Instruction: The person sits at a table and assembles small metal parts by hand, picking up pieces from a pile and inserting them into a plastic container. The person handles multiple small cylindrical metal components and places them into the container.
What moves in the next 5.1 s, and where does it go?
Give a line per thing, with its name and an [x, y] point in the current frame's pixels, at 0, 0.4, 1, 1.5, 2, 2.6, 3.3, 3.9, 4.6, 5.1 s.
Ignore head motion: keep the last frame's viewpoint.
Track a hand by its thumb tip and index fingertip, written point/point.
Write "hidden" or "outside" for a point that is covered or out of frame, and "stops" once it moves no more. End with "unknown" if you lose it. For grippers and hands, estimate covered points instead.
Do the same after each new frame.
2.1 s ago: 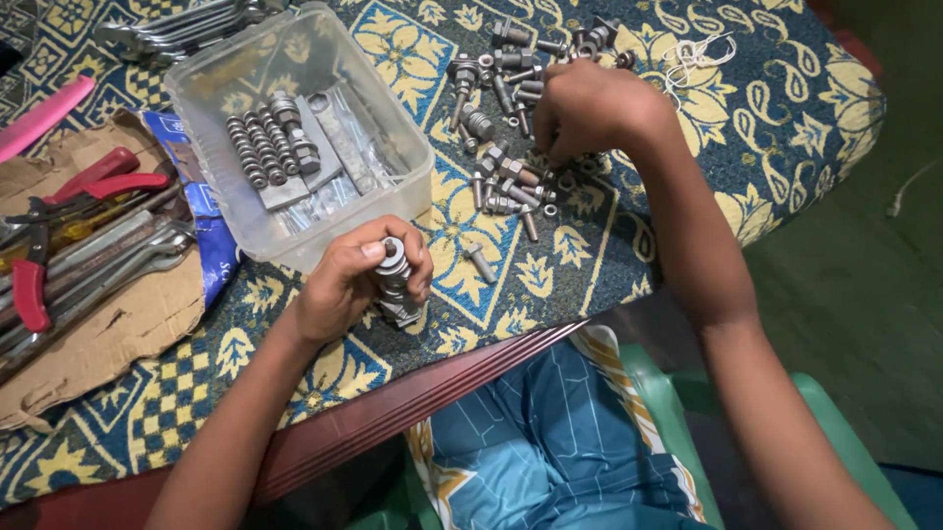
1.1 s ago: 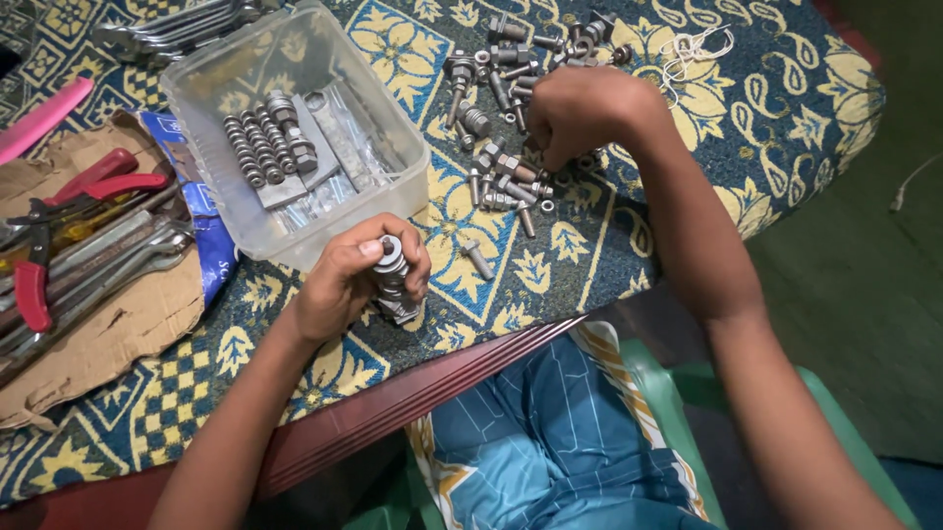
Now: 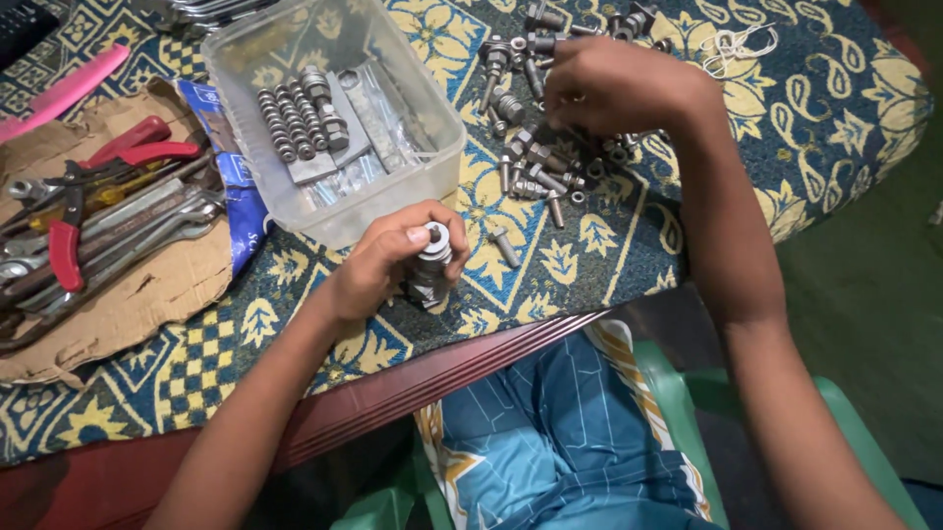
long bolt stacked with washers: [430, 266] [439, 268] [439, 271] [433, 268] [429, 268] [422, 268] [417, 248] [424, 259] [408, 254] [396, 249]
small steel nut: hidden [465, 206] [452, 214] [445, 215] [436, 227] [425, 232] hidden hidden hidden hidden
left hand: [425, 232]/[457, 246] [435, 232]/[473, 231] [437, 232]/[474, 238] [424, 224]/[468, 238] [411, 216]/[474, 219] [391, 215]/[454, 219] [371, 189]/[431, 231] [391, 203]/[438, 211] [374, 205]/[422, 217] [353, 206]/[402, 215]
right hand: [554, 119]/[551, 114] [468, 222]/[463, 217] [456, 223]/[449, 221] [460, 215]/[432, 208] [447, 225]/[440, 224] [441, 235]/[420, 217] [434, 265]/[393, 197] [445, 233]/[420, 209] [450, 301]/[439, 230] [423, 313]/[434, 257]

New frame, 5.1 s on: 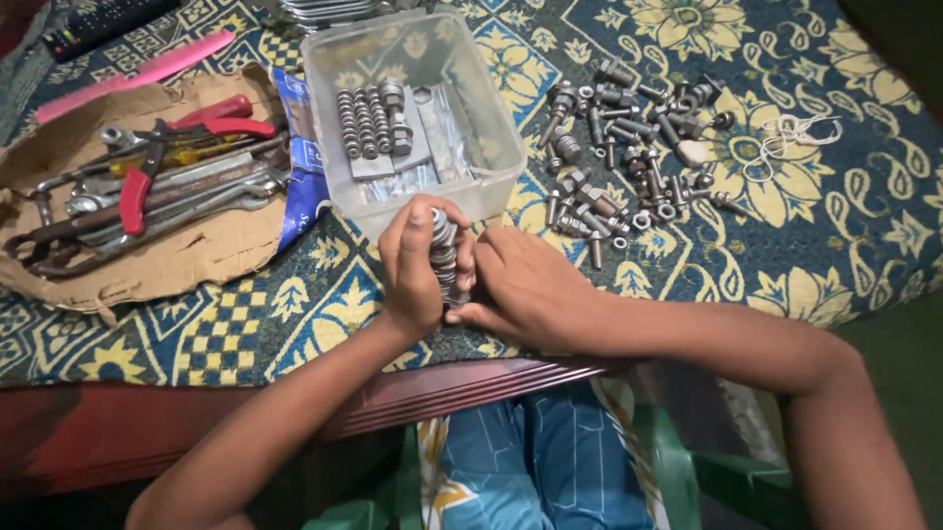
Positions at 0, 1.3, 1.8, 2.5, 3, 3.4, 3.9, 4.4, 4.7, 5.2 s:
long bolt stacked with washers: [445, 256] [478, 273] [474, 274] [473, 259] [492, 265] [503, 275] [504, 251] stops
left hand: [418, 208]/[457, 226] [480, 245]/[504, 235] [476, 239]/[504, 240] [468, 222]/[482, 215] [484, 236]/[494, 220] [499, 256]/[497, 205] [501, 254]/[508, 222] [508, 259]/[512, 224] stops
right hand: [456, 321]/[477, 272] [472, 323]/[493, 287] [473, 324]/[495, 292] [498, 258]/[500, 191] [517, 244]/[506, 223] [536, 271]/[531, 252] [534, 238]/[539, 225] [540, 240]/[540, 224] [538, 238]/[538, 225] [536, 244]/[531, 227]

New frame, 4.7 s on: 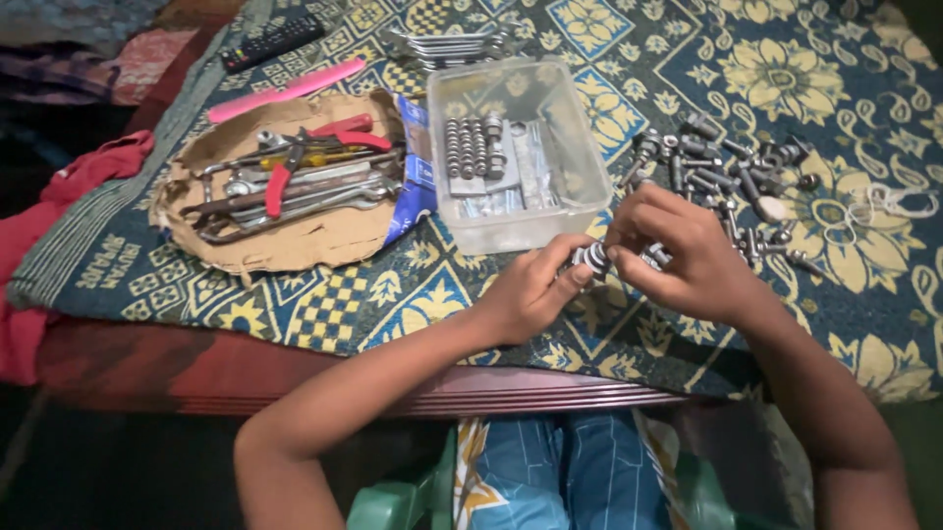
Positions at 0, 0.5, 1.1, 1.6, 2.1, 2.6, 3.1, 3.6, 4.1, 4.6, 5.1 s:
long bolt stacked with washers: [586, 261] [584, 264] [569, 293] [591, 277] [573, 93] [548, 133] [550, 154] [556, 155] stops
left hand: [586, 269]/[591, 241] [588, 272]/[589, 245] [483, 161]/[465, 148] [466, 152]/[447, 139] [544, 175]/[524, 76] [555, 173]/[535, 84] [540, 194]/[530, 104] [505, 118]/[506, 102] [510, 112]/[501, 97] stops
right hand: [618, 255]/[618, 244] [614, 260]/[612, 245] [618, 304]/[601, 278] [618, 242]/[604, 237] [598, 23]/[593, 23] [534, 67]/[548, 77] [544, 83]/[547, 73] [538, 115]/[529, 87] [564, 198]/[534, 122] [569, 188]/[537, 121] [576, 189]/[531, 122]

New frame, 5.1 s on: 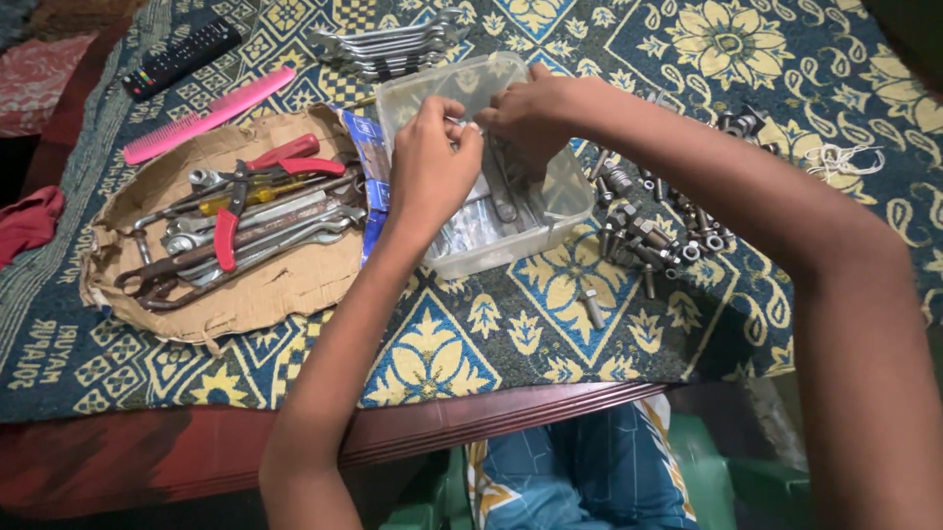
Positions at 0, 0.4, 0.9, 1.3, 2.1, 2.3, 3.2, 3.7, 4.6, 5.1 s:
long bolt stacked with washers: [516, 165] [512, 166] [512, 126] stops
short bolt with a few washers: [625, 256] [625, 256] [625, 256] [625, 256] [625, 256] [625, 256] [625, 256] [609, 243] [582, 221] [583, 216]
left hand: [470, 127]/[456, 112] [468, 125]/[454, 110] [456, 107]/[451, 100] [330, 50]/[331, 62] [321, 203]/[328, 212] [334, 194]/[342, 204] [382, 100]/[390, 113] [415, 108]/[417, 133] [584, 264]/[565, 249] [581, 257]/[568, 221]
right hand: [540, 195]/[484, 124] [538, 192]/[478, 123] [545, 127]/[514, 49] [737, 2]/[743, 3] [733, 41]/[736, 36] [738, 33]/[740, 30] [658, 79]/[647, 73] [612, 206]/[589, 185] stops

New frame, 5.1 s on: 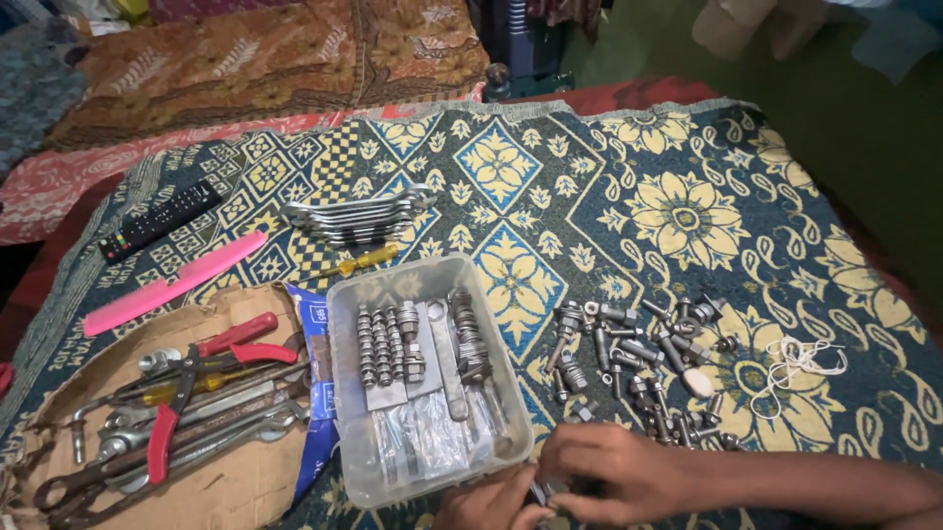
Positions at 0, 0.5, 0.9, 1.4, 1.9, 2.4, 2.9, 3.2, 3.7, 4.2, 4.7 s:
left hand: [545, 509]/[531, 461] [542, 498]/[529, 460] [541, 506]/[533, 465] [544, 521]/[532, 481] [542, 512]/[531, 469] [540, 505]/[531, 454] stops
right hand: [562, 505]/[549, 476] [559, 501]/[570, 480] [561, 507]/[551, 485] [586, 525]/[571, 510] [567, 507]/[551, 480] [567, 512]/[546, 475] [586, 520]/[570, 501] [564, 507]/[548, 470] [575, 511]/[556, 493] [566, 510]/[549, 473] [574, 518]/[545, 479]

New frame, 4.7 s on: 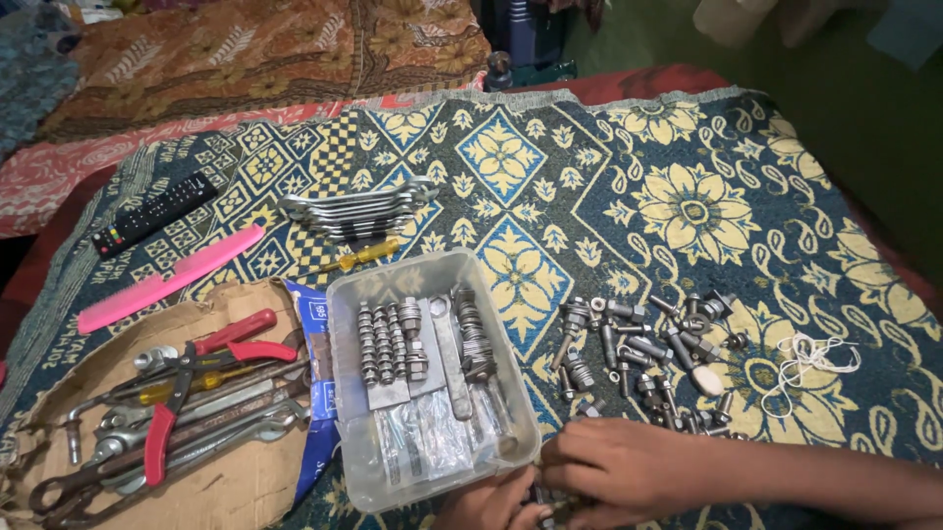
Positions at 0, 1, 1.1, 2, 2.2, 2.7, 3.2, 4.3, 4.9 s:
left hand: [538, 505]/[531, 455] [541, 500]/[533, 457] [542, 502]/[533, 459] [542, 504]/[533, 452] [546, 509]/[539, 463] [547, 513]/[538, 469] [543, 511]/[532, 474] [545, 505]/[544, 476] [539, 490]/[534, 456]
right hand: [580, 521]/[550, 481] [575, 509]/[557, 484] [578, 511]/[560, 491] [564, 509]/[554, 476] [566, 512]/[560, 483] [574, 507]/[560, 482] [570, 522]/[559, 474] [570, 524]/[573, 494] [581, 491]/[552, 456]

